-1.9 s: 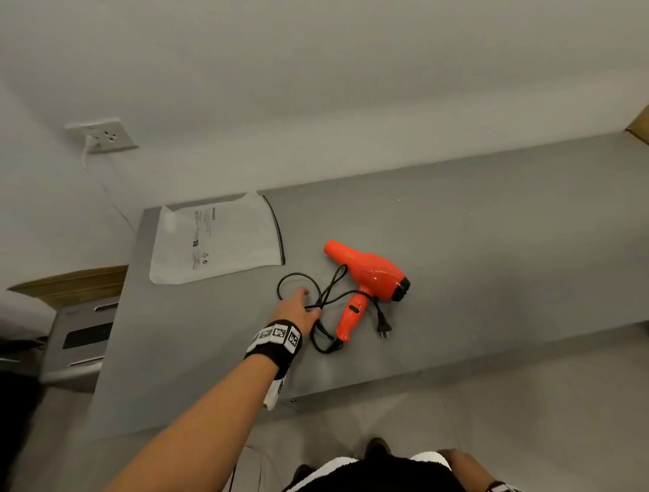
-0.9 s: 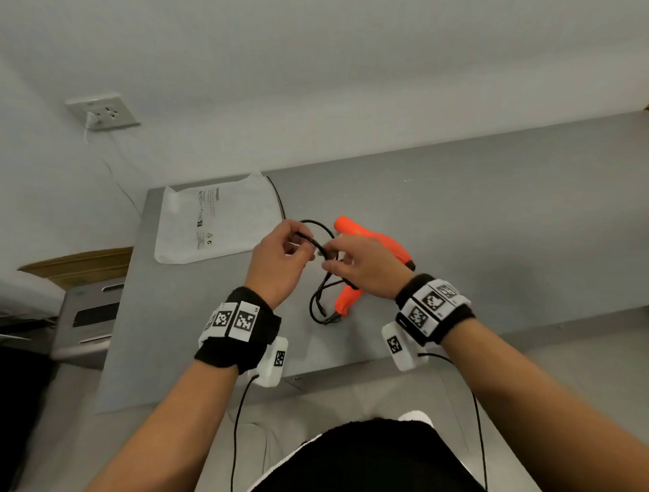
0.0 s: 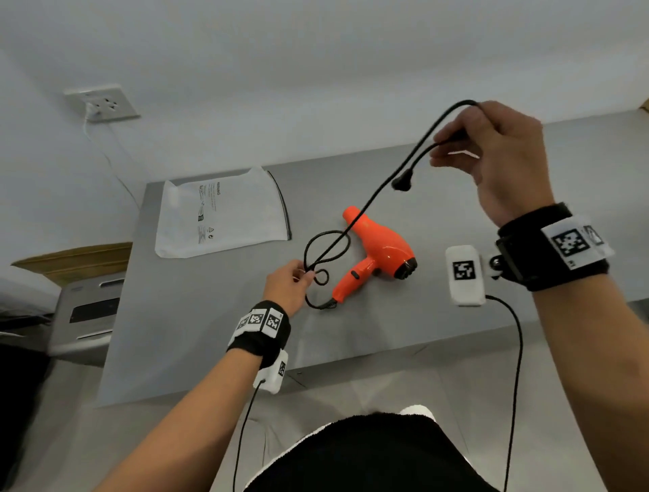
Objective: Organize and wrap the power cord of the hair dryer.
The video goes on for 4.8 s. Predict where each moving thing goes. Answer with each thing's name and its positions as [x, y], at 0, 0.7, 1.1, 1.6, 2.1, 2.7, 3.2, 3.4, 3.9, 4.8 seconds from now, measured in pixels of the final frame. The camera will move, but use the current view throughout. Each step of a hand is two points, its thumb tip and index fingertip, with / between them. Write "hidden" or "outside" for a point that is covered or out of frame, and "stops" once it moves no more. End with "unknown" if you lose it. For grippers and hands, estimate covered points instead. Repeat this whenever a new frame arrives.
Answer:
orange hair dryer: [379, 249] [379, 249] [379, 249] [379, 249] [379, 249] [379, 249] [379, 249] [379, 249] [374, 250] [268, 312]
black power cord: [347, 229] [330, 258] [315, 263] [316, 265] [307, 268] [288, 296] [320, 257] [338, 253] [330, 241] [343, 200]
left hand: [312, 272]/[310, 272] [262, 283]/[279, 278] [289, 256]/[307, 258] [299, 274]/[310, 253] [211, 237]/[219, 239] [218, 179]/[232, 184] [330, 286]/[304, 278] [341, 325]/[323, 331] [318, 261]/[328, 276] [240, 224]/[258, 235]
right hand: [464, 117]/[449, 131] [489, 182]/[475, 189] [347, 216]/[336, 231] [322, 243]/[314, 243] [346, 279]/[342, 279] [303, 250]/[302, 213] [355, 143]/[349, 153] [387, 152]/[380, 158] [369, 204]/[355, 174] [384, 199]/[385, 195]

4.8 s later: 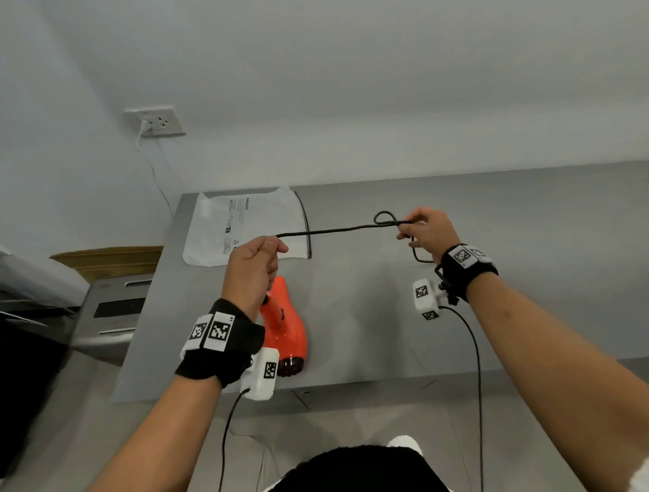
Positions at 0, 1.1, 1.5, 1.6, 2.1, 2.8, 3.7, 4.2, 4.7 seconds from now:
orange hair dryer: [284, 327] [285, 344] [278, 348] [281, 345] [300, 350] [298, 345] [299, 354] [304, 348] [310, 371]
black power cord: [365, 226] [359, 283] [371, 273] [378, 270] [344, 270] [351, 253] [327, 253] [330, 265] [343, 260]
left hand: [268, 241]/[283, 252] [286, 236]/[301, 246] [276, 242]/[288, 252] [264, 235]/[276, 244] [310, 233]/[328, 225] [332, 232]/[350, 237] [324, 240]/[337, 232] [332, 247]/[340, 227] [336, 236]/[337, 266]
right hand: [404, 228]/[405, 224] [303, 248]/[307, 269] [379, 274]/[390, 295] [399, 280]/[403, 295] [343, 255]/[336, 280] [342, 239]/[351, 215] [332, 275]/[335, 281] [338, 284]/[339, 281] [350, 254]/[352, 249]

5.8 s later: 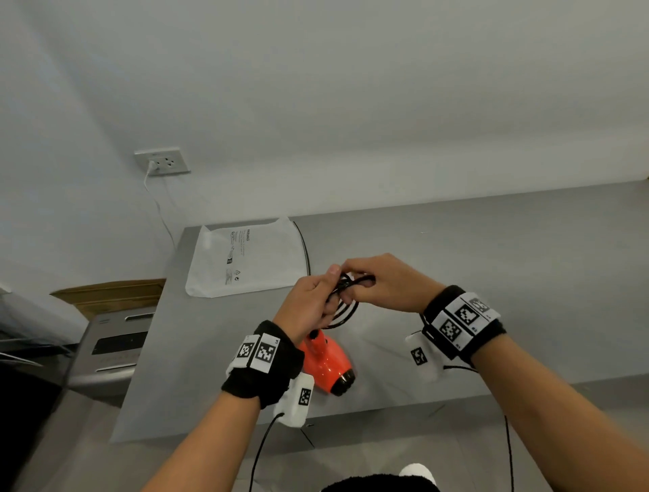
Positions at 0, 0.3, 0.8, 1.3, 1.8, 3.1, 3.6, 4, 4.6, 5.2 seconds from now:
orange hair dryer: [324, 362] [321, 365] [321, 360] [327, 361] [328, 364] [326, 355] [336, 357] [338, 360] [333, 347] [334, 342]
black power cord: [344, 298] [347, 303] [329, 297] [344, 287] [344, 295] [331, 300] [353, 295] [358, 298] [336, 287] [336, 285]
left hand: [335, 263]/[348, 299] [340, 287]/[340, 306] [319, 277]/[325, 293] [327, 274]/[333, 291] [332, 280]/[334, 301] [327, 278]/[327, 296] [341, 268]/[344, 289] [350, 273]/[354, 295] [324, 258]/[333, 279] [317, 255]/[327, 272]
right hand: [346, 292]/[341, 283] [358, 290]/[370, 299] [386, 351]/[395, 357] [374, 280]/[373, 280] [343, 296]/[352, 280] [425, 346]/[420, 357] [384, 293]/[378, 292] [357, 305]/[370, 305] [368, 376]/[366, 384] [436, 328]/[442, 327]

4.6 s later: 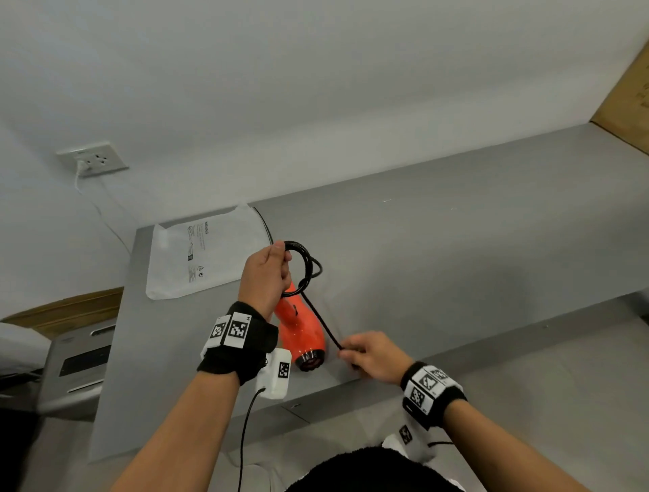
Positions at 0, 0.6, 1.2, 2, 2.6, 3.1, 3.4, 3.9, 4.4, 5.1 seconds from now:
orange hair dryer: [300, 330] [301, 324] [304, 328] [296, 331] [293, 325] [293, 324] [294, 327] [293, 328] [303, 327] [316, 337]
black power cord: [297, 269] [293, 266] [309, 262] [296, 272] [307, 260] [303, 262] [298, 265] [302, 267] [305, 271] [322, 249]
left hand: [279, 241]/[291, 261] [272, 239]/[284, 255] [288, 242]/[304, 258] [267, 261]/[283, 262] [240, 278]/[240, 265] [190, 240]/[185, 236] [261, 246]/[262, 240] [294, 253]/[280, 253] [282, 249]/[288, 234] [300, 246]/[296, 215]
right hand: [342, 351]/[341, 359] [397, 294]/[403, 293] [307, 281]/[324, 297] [298, 261]/[298, 264] [310, 247]/[305, 250] [312, 249]/[309, 254] [305, 247]/[299, 255] [303, 243]/[290, 242] [308, 258]/[306, 244] [323, 263]/[328, 235]

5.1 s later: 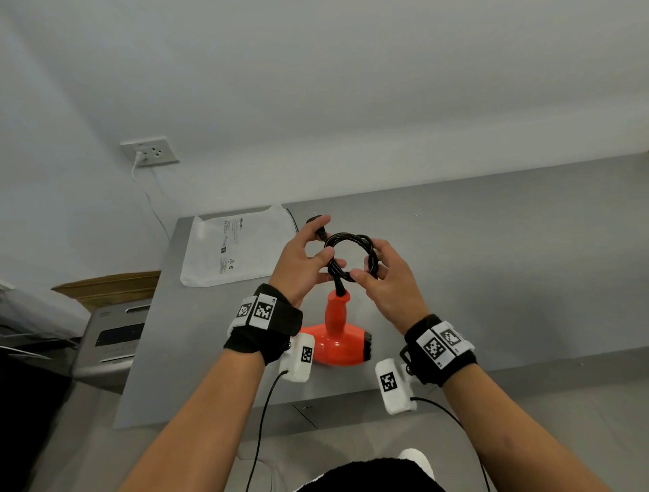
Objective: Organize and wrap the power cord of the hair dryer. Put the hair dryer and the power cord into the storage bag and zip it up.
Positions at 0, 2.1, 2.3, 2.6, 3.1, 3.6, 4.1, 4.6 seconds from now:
orange hair dryer: [337, 341] [350, 327] stops
black power cord: [351, 256] [416, 300] stops
translucent white zip bag: [238, 246] [238, 246] [238, 246] [255, 248] [294, 254] [360, 263] [332, 269] [296, 286]

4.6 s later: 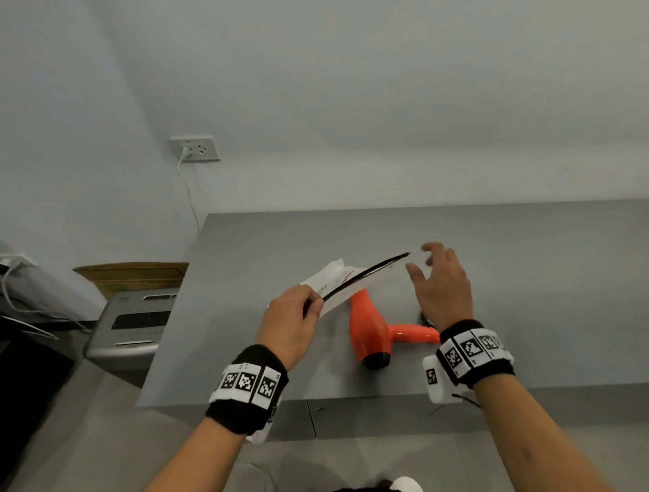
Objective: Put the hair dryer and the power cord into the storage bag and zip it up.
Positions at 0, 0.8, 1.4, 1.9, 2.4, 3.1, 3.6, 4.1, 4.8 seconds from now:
orange hair dryer: [372, 331] [372, 331] [371, 332] [403, 261] [369, 287] [373, 276] [392, 266] [398, 256] [402, 247]
black power cord: [425, 320] [425, 320] [425, 320] [434, 341] [397, 382] [382, 338] [390, 321] [395, 300] hidden
translucent white zip bag: [337, 284] [326, 313] [304, 300] [284, 285] [311, 276] [363, 262] [398, 271] [411, 267] [423, 267]
left hand: [318, 300]/[319, 307] [334, 301]/[334, 311] [321, 292]/[319, 301] [315, 282]/[312, 290] [348, 271]/[346, 278] [354, 327]/[353, 327] [387, 347]/[384, 347] [405, 336]/[400, 330] [403, 329]/[393, 330]
right hand: [411, 263]/[421, 258] [368, 305]/[371, 323] [405, 347]/[411, 328] [422, 293]/[430, 313] [394, 311]/[384, 339] [388, 294]/[384, 308] [409, 281]/[395, 284] [406, 279]/[401, 274] [415, 269]/[408, 267]

